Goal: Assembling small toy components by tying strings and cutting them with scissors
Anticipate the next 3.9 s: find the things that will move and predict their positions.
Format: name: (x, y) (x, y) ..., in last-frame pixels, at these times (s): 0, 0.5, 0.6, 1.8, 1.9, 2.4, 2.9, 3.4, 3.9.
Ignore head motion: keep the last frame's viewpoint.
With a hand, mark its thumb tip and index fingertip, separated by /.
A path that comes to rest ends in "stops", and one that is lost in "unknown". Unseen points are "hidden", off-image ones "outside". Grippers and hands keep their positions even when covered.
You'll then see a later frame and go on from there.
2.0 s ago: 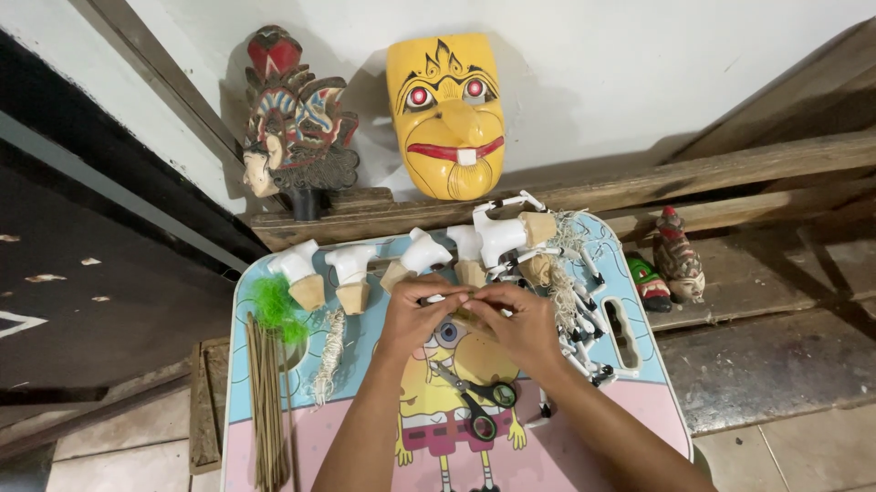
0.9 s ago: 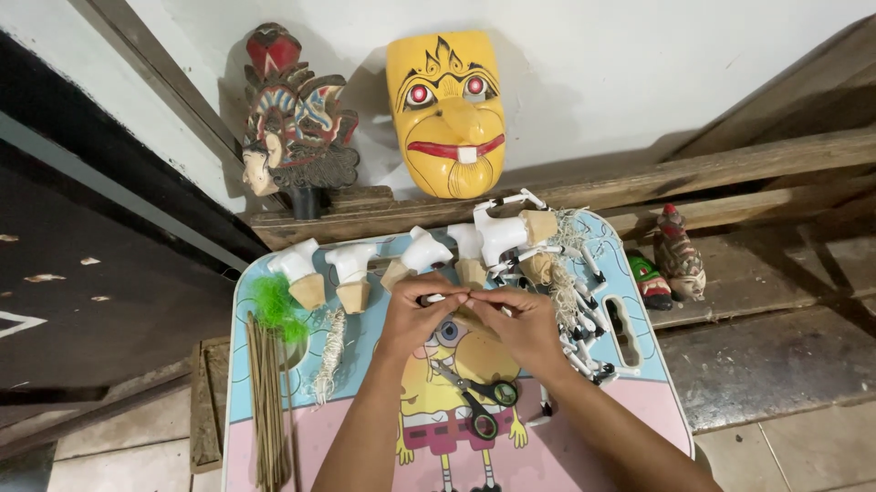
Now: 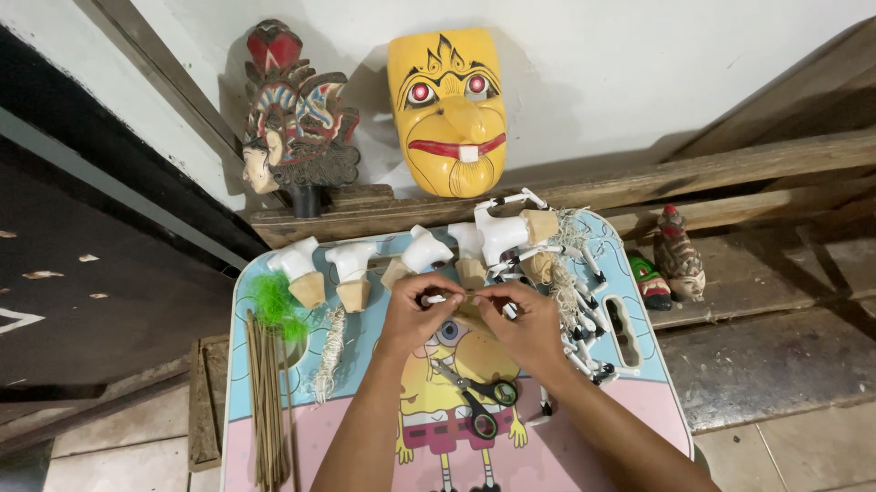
white puppet upper-arm piece: (434, 299) (435, 299) (436, 300) (446, 281) (448, 280) (452, 281) stops
left hand: (465, 299)/(465, 293) (464, 301)/(464, 294) (466, 301)/(465, 295) (446, 280)/(463, 267) (447, 281)/(462, 267) (453, 283)/(466, 270) (454, 284)/(468, 273) (455, 284)/(465, 266) (458, 287)/(459, 274)
right hand: (478, 300)/(476, 293) (475, 299)/(474, 290) (471, 300)/(471, 288) (474, 285)/(475, 280) (468, 282)/(470, 279) (466, 281)/(468, 281) (467, 281)/(469, 280) (466, 280)/(465, 277) (468, 281)/(468, 271)

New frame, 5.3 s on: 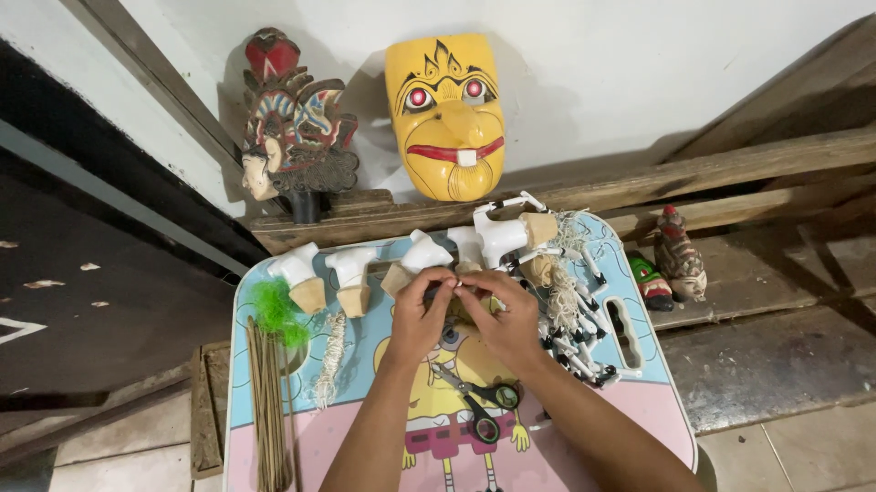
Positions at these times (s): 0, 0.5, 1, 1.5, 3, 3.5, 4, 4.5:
white puppet forearm with black cuff: hidden hidden hidden (533, 337) (488, 273) (498, 271) (487, 275) (490, 270)
right hand: (458, 288)/(460, 275) (459, 290)/(461, 279) (488, 290)/(480, 277) (534, 352)/(532, 333) (498, 286)/(496, 267) (515, 280)/(501, 266) (509, 279)/(513, 258) (512, 274)/(508, 260)

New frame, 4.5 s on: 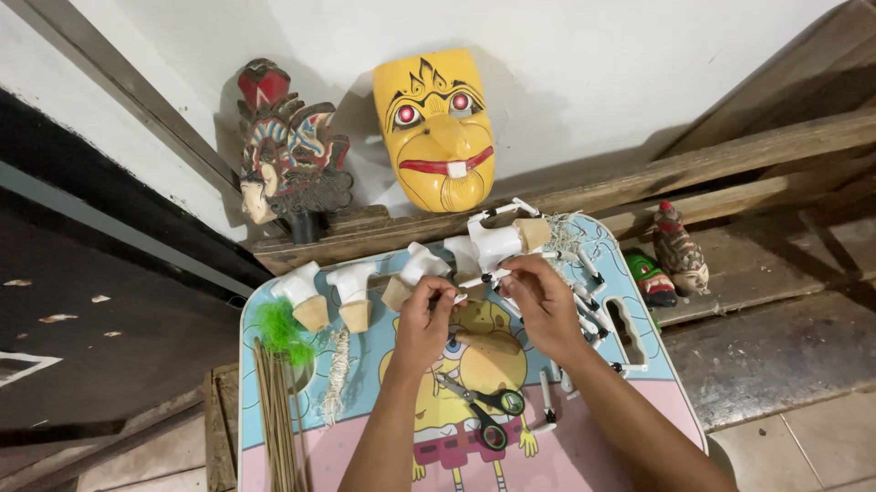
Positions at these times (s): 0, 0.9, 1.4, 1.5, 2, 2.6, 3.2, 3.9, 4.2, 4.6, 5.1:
white puppet forearm with black cuff: (486, 277) (477, 287) (453, 279) (449, 276) (448, 277) (447, 277) (443, 278) (445, 278) (447, 279) (449, 280) (436, 305)
tangled bundle of white string: (562, 296) (562, 296) (562, 296) (562, 296) (562, 296) (563, 298) (569, 273) (563, 240) (546, 249) (550, 249) (540, 243)
left hand: (449, 289)/(456, 296) (463, 297)/(465, 299) (444, 289)/(446, 294) (438, 288)/(442, 292) (438, 287)/(441, 291) (441, 288)/(443, 292) (442, 288)/(444, 289) (443, 288)/(446, 292) (443, 289)/(445, 293) (444, 291)/(447, 297) (430, 314)/(427, 323)
right hand: (508, 280)/(504, 267) (500, 285)/(491, 269) (495, 303)/(480, 294) (489, 316)/(478, 309) (473, 330)/(474, 322) (556, 296)/(566, 277) (603, 268)/(612, 261) (588, 238)/(600, 220) (568, 247)/(572, 237) (564, 243)/(569, 233) (558, 236)/(564, 226)

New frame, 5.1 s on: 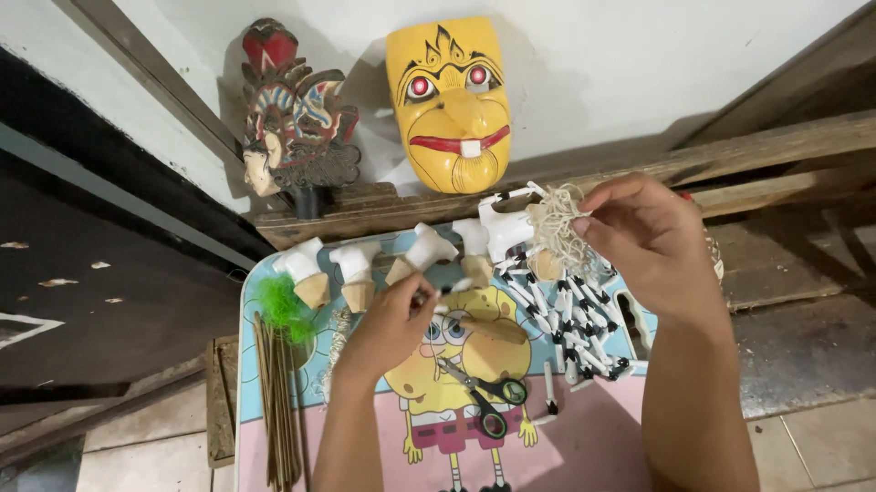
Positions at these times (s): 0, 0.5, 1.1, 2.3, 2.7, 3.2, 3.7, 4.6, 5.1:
white puppet forearm with black cuff: (445, 290) (407, 329) (410, 334) hidden (409, 335) stops
tangled bundle of white string: (560, 230) (565, 232) (559, 234) (473, 240) (451, 233) (411, 224) (389, 231) (449, 298) (391, 287)
left hand: (437, 297)/(434, 307) (391, 334)/(386, 349) (414, 344)/(393, 335) (473, 237)/(456, 230) (446, 223)/(442, 220) (393, 208)/(393, 210) (373, 221)/(372, 206) (451, 274)/(460, 278) (395, 259)/(407, 261)
right hand: (580, 224)/(587, 213) (583, 233)/(591, 218) (575, 235)/(581, 218) (507, 289)/(504, 270) (507, 282)/(497, 284) (668, 229)/(654, 227) (798, 191)/(794, 201) (486, 313)/(470, 293) (525, 294)/(514, 297)

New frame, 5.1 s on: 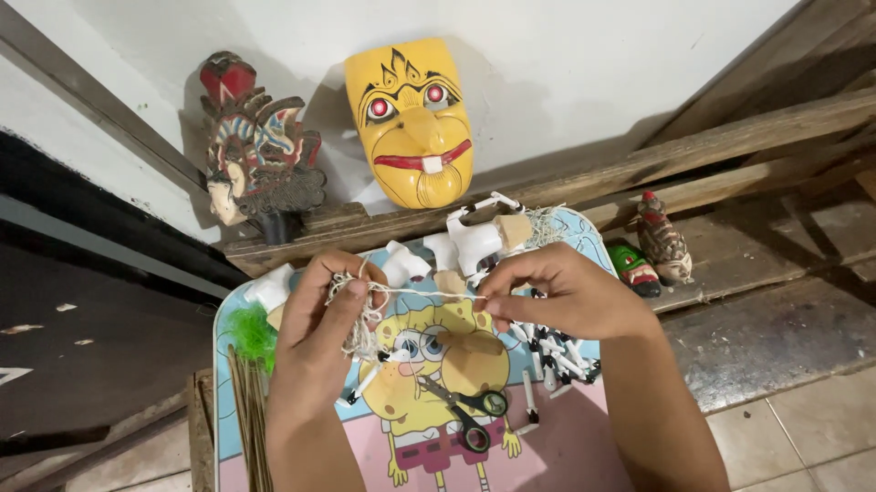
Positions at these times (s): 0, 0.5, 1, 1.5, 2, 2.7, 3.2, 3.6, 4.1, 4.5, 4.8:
tangled bundle of white string: (356, 312) (386, 303) (423, 328) (463, 355) (421, 334) hidden hidden (435, 341) (477, 343) (467, 356) (473, 343)
left hand: (358, 283)/(371, 284) (416, 311)/(413, 267) (449, 319)/(457, 295) (464, 321)/(467, 311) (462, 316)/(458, 309) (471, 320)/(473, 308) (462, 314)/(462, 309) (463, 319)/(462, 317) (472, 325)/(473, 311) (461, 327)/(450, 328) (458, 329)/(458, 315)
right hand: (491, 307)/(481, 311) (512, 306)/(505, 301) (491, 314)/(478, 312) (480, 301)/(472, 304) (485, 307)/(487, 308) (483, 313)/(484, 306) (474, 308)/(479, 306) (478, 314)/(485, 310) (487, 317)/(496, 314) stops

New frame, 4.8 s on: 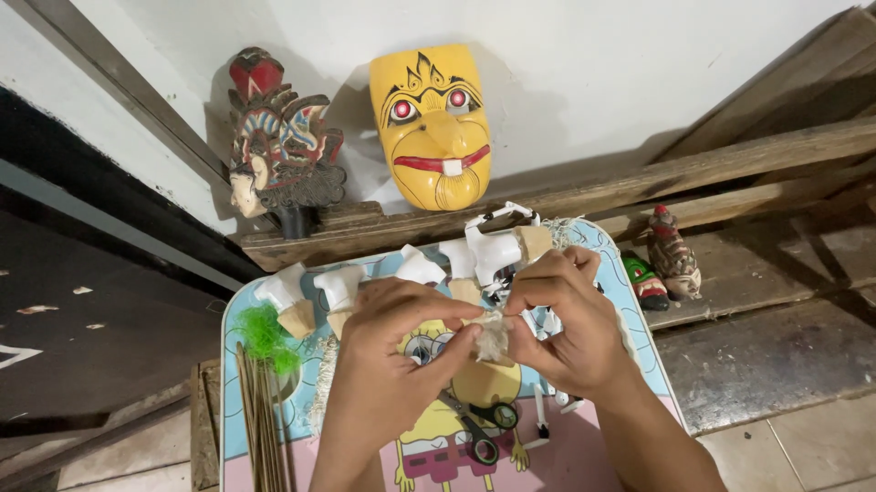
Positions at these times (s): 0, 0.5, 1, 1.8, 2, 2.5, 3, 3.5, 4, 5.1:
tangled bundle of white string: (491, 342) (493, 356) (491, 350) (493, 353) (494, 351) (491, 350) (493, 355) (482, 345) (492, 353) (530, 286)
left hand: (477, 328)/(480, 313) (485, 330)/(481, 312) (484, 327)/(484, 322) (490, 324)/(494, 319) (488, 325)/(488, 322) (480, 334)/(481, 330) (484, 330)/(485, 329) (477, 319)/(476, 324) (477, 323)/(483, 322) (420, 302)/(427, 295)
right hand: (505, 319)/(512, 309) (496, 318)/(500, 309) (493, 320)/(499, 312) (504, 320)/(507, 315) (497, 325)/(503, 318) (496, 329)/(498, 321) (506, 326)/(507, 327) (498, 322)/(498, 321) (506, 319)/(505, 317) (577, 261)/(570, 255)

